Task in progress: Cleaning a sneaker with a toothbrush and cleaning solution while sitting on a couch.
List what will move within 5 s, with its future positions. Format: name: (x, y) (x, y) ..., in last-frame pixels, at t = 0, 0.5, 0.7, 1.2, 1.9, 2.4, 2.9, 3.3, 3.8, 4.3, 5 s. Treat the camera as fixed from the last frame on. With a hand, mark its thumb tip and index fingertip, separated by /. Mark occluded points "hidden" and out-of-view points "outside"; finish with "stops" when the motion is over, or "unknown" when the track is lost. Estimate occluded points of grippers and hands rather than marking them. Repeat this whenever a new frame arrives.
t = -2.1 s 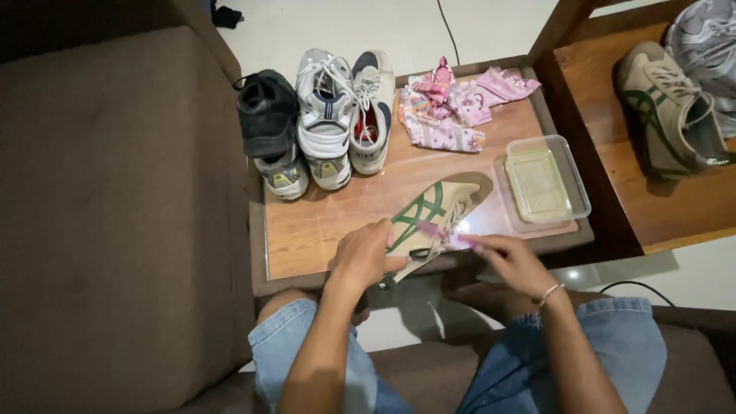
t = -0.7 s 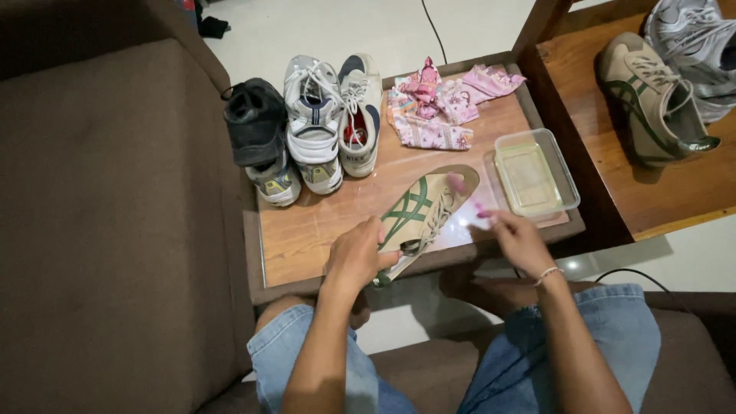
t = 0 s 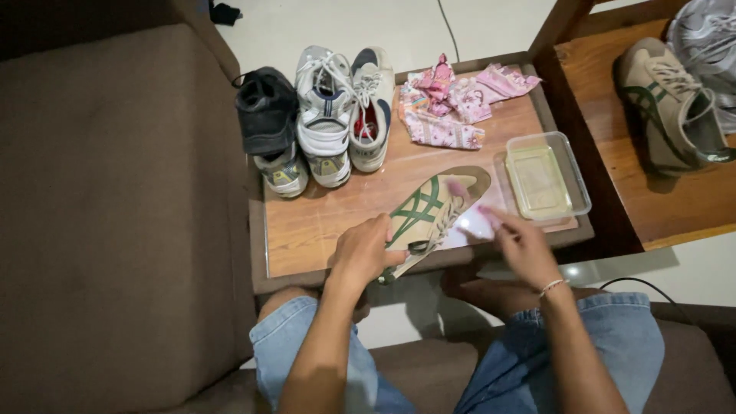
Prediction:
beige sneaker with green stripes: (430, 214) (435, 222) (435, 223) (434, 225) (431, 227) (431, 223) (430, 226) stops
pink toothbrush: (473, 202) (560, 198) (541, 201) (524, 196) (539, 193) (448, 231) (456, 220) (423, 254) (451, 226) (443, 237) (453, 234)
left hand: (405, 260)/(383, 239) (408, 266)/(388, 249) (410, 268)/(389, 255) (404, 272)/(389, 259) (403, 273)/(389, 261) (403, 268)/(389, 255) (400, 272)/(377, 257) (403, 273)/(375, 262) (406, 275)/(379, 263) (410, 275)/(369, 267) (407, 274)/(375, 267)
right hand: (490, 226)/(482, 209) (559, 231)/(567, 205) (542, 231)/(545, 207) (531, 226)/(527, 202) (547, 226)/(542, 199) (480, 264)/(466, 243) (481, 261)/(465, 236) (455, 280)/(431, 260) (478, 264)/(462, 239) (464, 267)/(449, 246) (477, 265)/(465, 251)

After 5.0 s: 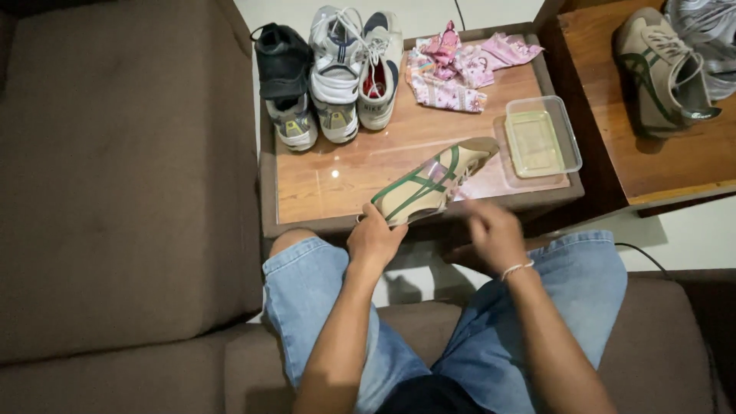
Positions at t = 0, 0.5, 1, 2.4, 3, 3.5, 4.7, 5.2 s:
pink toothbrush: (450, 189) (450, 189) (450, 198) (473, 175) (466, 182) (467, 176) (478, 175) (450, 191)
right hand: (471, 217)/(461, 204) (471, 217)/(461, 206) (471, 221)/(459, 210) (489, 207)/(480, 185) (482, 212)/(473, 196) (484, 208)/(476, 184) (488, 204)/(483, 185) (466, 214)/(458, 194)

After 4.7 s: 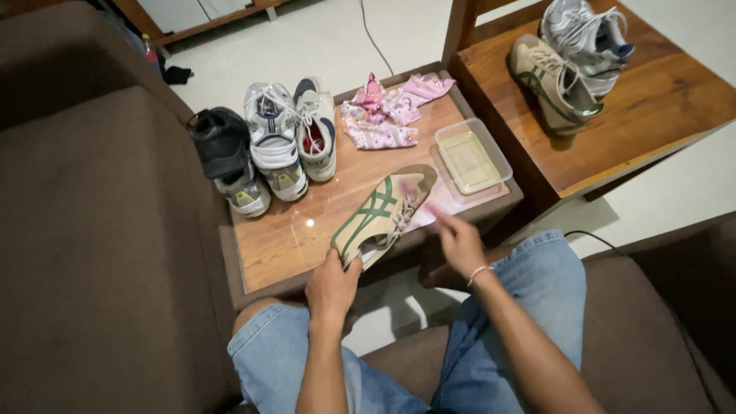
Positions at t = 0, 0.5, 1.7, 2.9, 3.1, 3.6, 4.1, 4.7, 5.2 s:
pink toothbrush: (423, 202) (401, 223) (477, 178) (412, 204) (402, 220) (375, 243) (387, 232) (382, 250) (416, 207)
right hand: (439, 227)/(430, 210) (421, 241)/(409, 224) (480, 202)/(475, 194) (431, 228)/(420, 215) (425, 241)/(415, 230) (408, 261)/(388, 250) (417, 253)/(404, 248) (415, 266)/(393, 256) (439, 232)/(424, 215)

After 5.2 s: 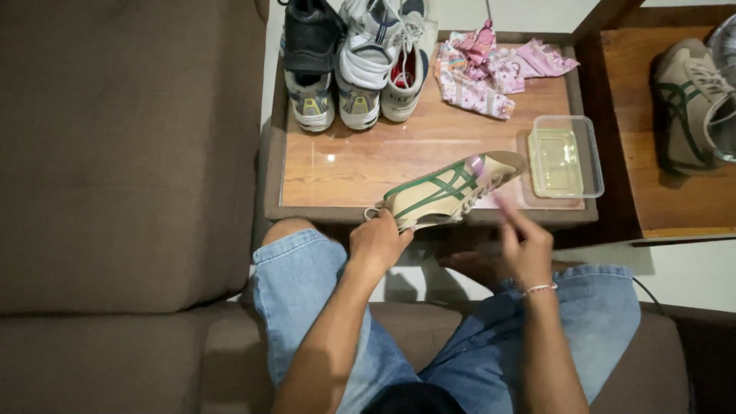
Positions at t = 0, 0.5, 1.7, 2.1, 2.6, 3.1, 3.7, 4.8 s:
pink toothbrush: (491, 187) (499, 183) (507, 172) (481, 185) (499, 178) (486, 185) (493, 183) (486, 182)
left hand: (410, 230)/(380, 215) (412, 227)/(380, 214) (410, 216)/(388, 220) (410, 218)/(389, 224) (411, 220)/(386, 221) (414, 228)/(385, 225) (412, 226)/(388, 229) (411, 215)/(388, 222)
right hand: (502, 222)/(497, 199) (508, 222)/(507, 194) (509, 207)/(512, 185) (487, 213)/(483, 196) (500, 211)/(500, 189) (496, 219)/(492, 196) (498, 216)/(497, 197) (491, 213)/(492, 192)

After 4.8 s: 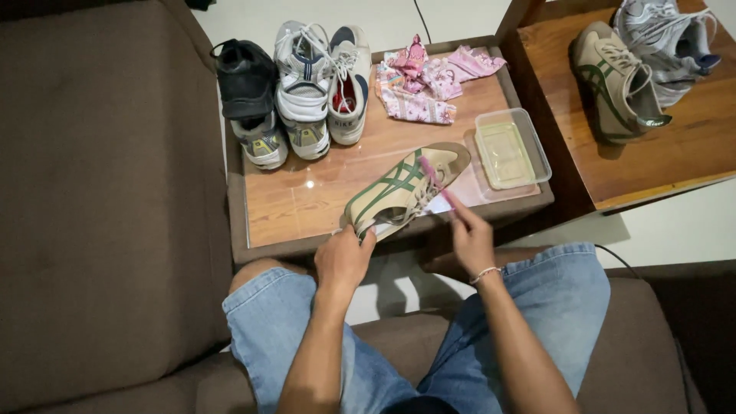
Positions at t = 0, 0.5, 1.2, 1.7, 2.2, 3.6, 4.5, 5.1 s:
pink toothbrush: (439, 185) (404, 212) (420, 197) (411, 207) (410, 216) (446, 190) (509, 174) (499, 166)
right hand: (450, 214)/(446, 194) (430, 236)/(416, 218) (444, 227)/(434, 209) (436, 233)/(425, 216) (436, 234)/(427, 219) (457, 212)/(452, 204) (517, 202)/(514, 181) (508, 197)/(505, 181)

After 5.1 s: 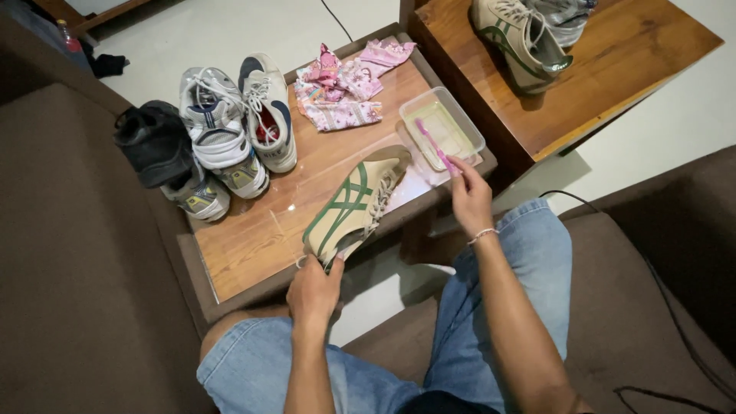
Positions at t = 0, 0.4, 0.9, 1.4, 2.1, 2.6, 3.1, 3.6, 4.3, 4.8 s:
pink toothbrush: (436, 147) (381, 202) (393, 174) (370, 210) (397, 176) (393, 186) (384, 202) (379, 215) (379, 203) (453, 152)
left hand: (340, 258)/(319, 268) (328, 252)/(318, 267) (334, 256)/(319, 269) (337, 258)/(315, 264) (338, 258)/(311, 258) (340, 258)/(315, 263) (339, 259)/(310, 261) (337, 259)/(310, 261) (335, 257)/(320, 273) (321, 246)/(310, 263)
right hand: (454, 174)/(446, 160) (403, 212)/(398, 211) (415, 196)/(404, 182) (403, 229)/(388, 219) (419, 197)/(410, 184) (410, 200)/(405, 198) (405, 211)/(400, 209) (398, 220)/(394, 220) (406, 209)/(409, 218) (466, 179)/(463, 159)

